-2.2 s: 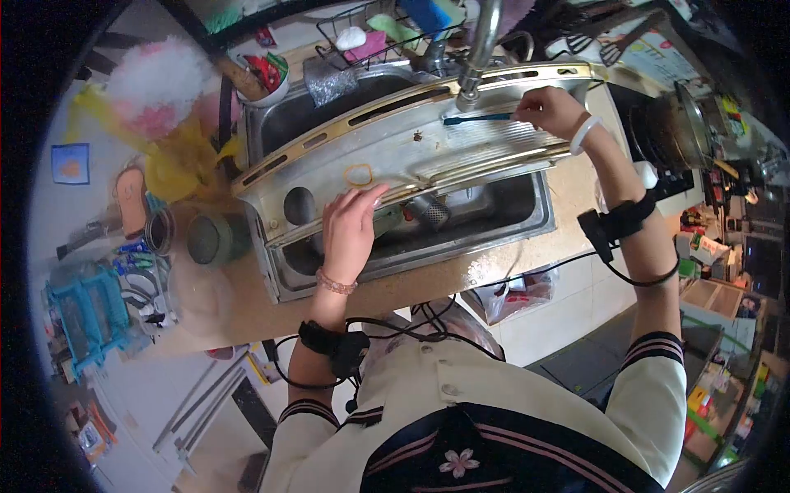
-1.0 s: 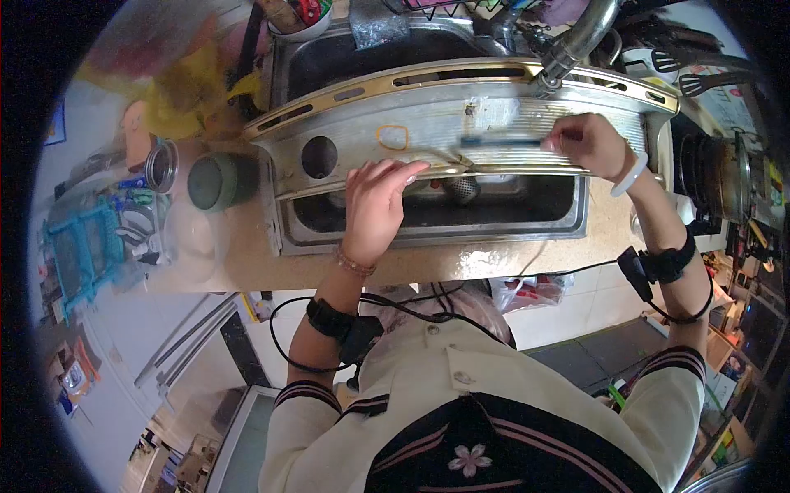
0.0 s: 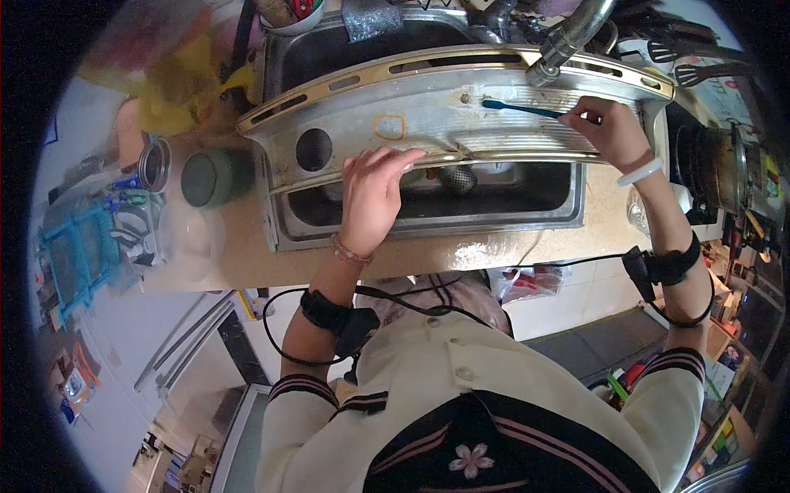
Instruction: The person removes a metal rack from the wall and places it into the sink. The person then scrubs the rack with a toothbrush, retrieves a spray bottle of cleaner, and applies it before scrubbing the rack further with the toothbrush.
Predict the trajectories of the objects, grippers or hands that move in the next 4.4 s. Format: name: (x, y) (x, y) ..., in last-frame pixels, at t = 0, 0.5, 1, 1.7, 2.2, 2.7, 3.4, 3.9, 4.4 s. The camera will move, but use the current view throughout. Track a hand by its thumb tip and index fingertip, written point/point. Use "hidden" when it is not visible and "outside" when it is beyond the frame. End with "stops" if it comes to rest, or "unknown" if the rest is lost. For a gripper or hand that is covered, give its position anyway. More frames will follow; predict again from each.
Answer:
blue toothbrush: (537, 111) (491, 107) (596, 124) (568, 129) (633, 142) (650, 140) (671, 129) (628, 127) (421, 110)
long metal rack: (452, 112) (446, 112) (452, 114) (452, 109) (461, 110) (472, 109) (478, 107) (467, 109) (460, 107)
left hand: (396, 170)/(421, 152) (399, 166)/(419, 153) (405, 163)/(418, 149) (353, 91)/(362, 55) (350, 87)/(365, 59) (349, 88)/(365, 60) (350, 85)/(364, 58) (352, 85)/(363, 57) (352, 86)/(350, 62)
right hand: (562, 118)/(569, 116) (523, 108)/(538, 108) (618, 141)/(630, 150) (562, 144)/(567, 153) (620, 154)/(621, 158) (633, 151)/(636, 151) (667, 157)/(668, 159) (634, 165)/(634, 171) (431, 147)/(442, 136)

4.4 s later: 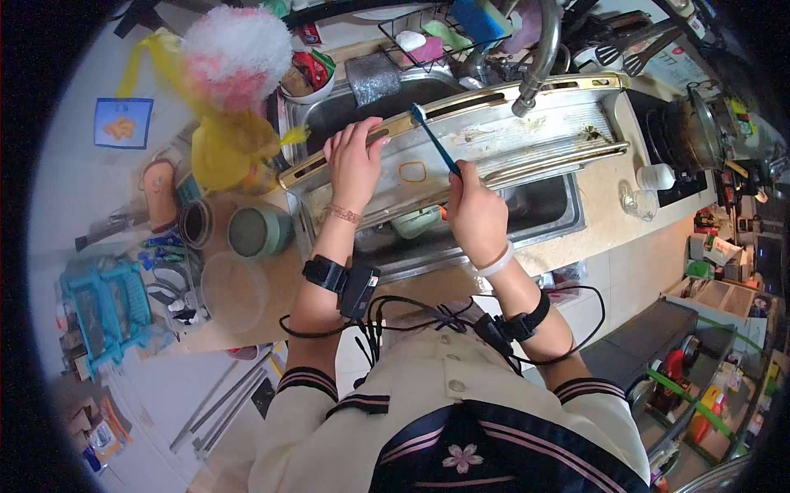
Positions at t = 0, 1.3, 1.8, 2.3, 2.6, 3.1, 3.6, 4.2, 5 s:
blue toothbrush: (442, 150) (540, 181) (542, 184) (581, 217) (566, 224) (562, 297) (569, 309) (564, 307) (563, 294)
pink scouring pad: (426, 51) (426, 51) (422, 77) hidden hidden hidden hidden hidden hidden
left hand: (383, 140)/(379, 121) (417, 36)/(421, 37) (427, 25)/(422, 26) (347, 124)/(346, 112) (430, 261)/(441, 253) (461, 219)/(465, 211) (429, 186)/(415, 173) (376, 164)/(357, 157) (374, 155)/(358, 146)
right hand: (455, 177)/(461, 168) (546, 220)/(543, 213) (545, 222)/(541, 217) (558, 234)/(560, 229) (545, 245)/(548, 238) (544, 301)/(550, 297) (550, 310)/(555, 305) (549, 308)/(547, 306) (550, 294)/(548, 294)

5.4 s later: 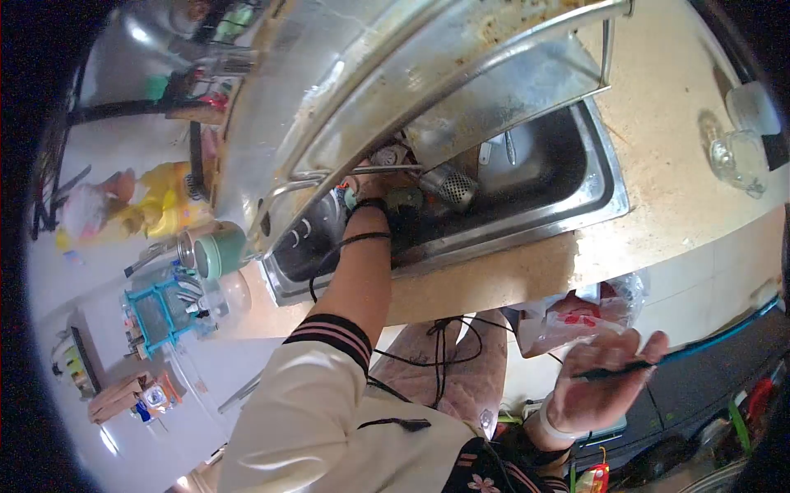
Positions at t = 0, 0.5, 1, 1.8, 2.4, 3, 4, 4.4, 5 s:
blue toothbrush: (679, 354) hidden hidden (202, 335) (204, 330) (205, 320) (233, 326) (214, 250) (304, 195)
white soap piece: hidden hidden (215, 354) (179, 332) (174, 325) (180, 330) hidden hidden hidden
left hand: (380, 172)/(365, 160) (401, 201)/(403, 183) (248, 324)/(263, 317) (186, 309)/(185, 303) (182, 303)/(182, 298) (188, 307)/(187, 302) (254, 300)/(250, 286) (199, 288)/(194, 269) (268, 193)/(268, 186)

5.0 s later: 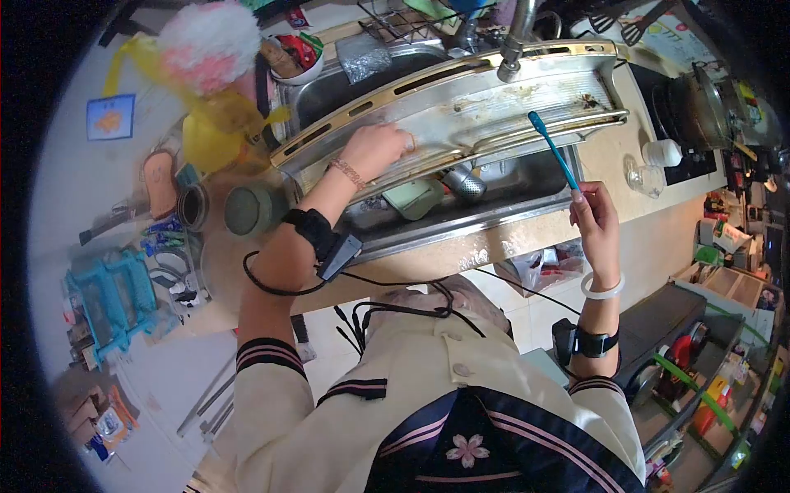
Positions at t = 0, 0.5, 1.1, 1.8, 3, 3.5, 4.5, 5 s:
blue toothbrush: (559, 160) (581, 182) (594, 201) (641, 283) (622, 99) (615, 98) (598, 84) (626, 108)
long metal rack: (459, 118) (459, 118) (459, 118) (459, 118) (470, 123) (474, 123) stops
orange rubber band: (411, 144) (405, 144) (390, 124) hidden hidden hidden hidden hidden
left hand: (400, 149)/(398, 144) (392, 154)/(391, 146) (388, 129)/(392, 121) (573, 278)/(575, 271) (512, 140)/(522, 125) (515, 140)/(524, 124) (504, 144)/(519, 127) (515, 140)/(525, 123)
right hand: (575, 194)/(573, 192) (591, 216)/(588, 215) (602, 233)/(599, 232) (634, 305)/(630, 302) (637, 99)/(638, 100) (629, 97)/(628, 96) (614, 84)/(613, 82) (640, 92)/(639, 90)

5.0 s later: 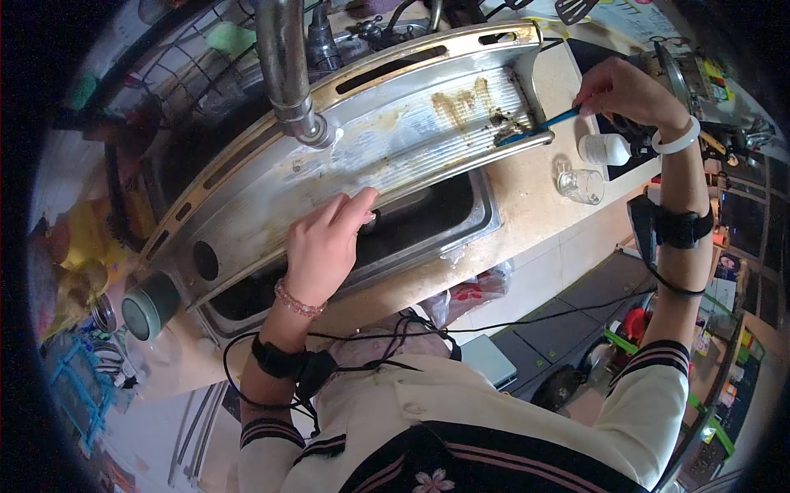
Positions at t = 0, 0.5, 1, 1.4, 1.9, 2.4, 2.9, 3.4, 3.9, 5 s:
blue toothbrush: (553, 122) (556, 124) (568, 110) (559, 112) (547, 108) (561, 117) (553, 116) (543, 91) (564, 89) (549, 115)
long metal rack: (343, 163) (342, 160) (343, 161) (343, 160) (343, 162) (343, 165) (342, 166) (341, 166) (337, 164) (322, 175)
right hand: (580, 99)/(578, 94) (588, 116)/(585, 113) (595, 103)/(593, 97) (591, 111)/(589, 103) (581, 109)/(578, 104) (588, 110)/(590, 105) (579, 102)/(586, 98) (577, 76)/(574, 66) (596, 86)/(598, 80) (583, 129)/(586, 130)

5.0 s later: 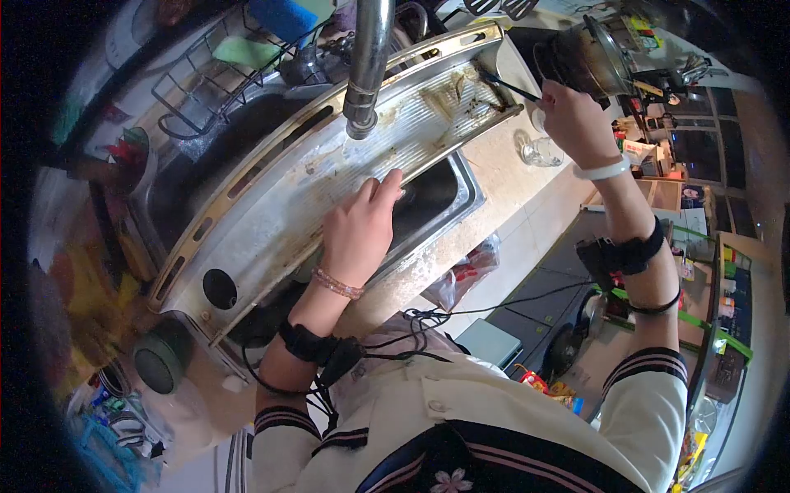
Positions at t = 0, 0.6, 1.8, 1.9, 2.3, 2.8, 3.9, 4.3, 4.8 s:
blue toothbrush: (523, 94) (530, 88) (521, 86) (534, 79) (543, 148) (519, 149) (370, 173) stops
long metal rack: (346, 170) (343, 166) (352, 161) (351, 160) (355, 152) (352, 151) (296, 235) stops
left hand: (387, 199)/(395, 173) (391, 194)/(395, 176) (386, 197)/(397, 171) (387, 196)/(399, 170) (380, 197)/(396, 170) (381, 197)/(396, 170) outside unknown
right hand: (547, 100)/(549, 100) (548, 72)/(552, 69) (545, 76)/(546, 66) (559, 78)/(563, 67) (572, 168)/(574, 159) (548, 166)/(547, 165) (560, 259)/(562, 208) unknown

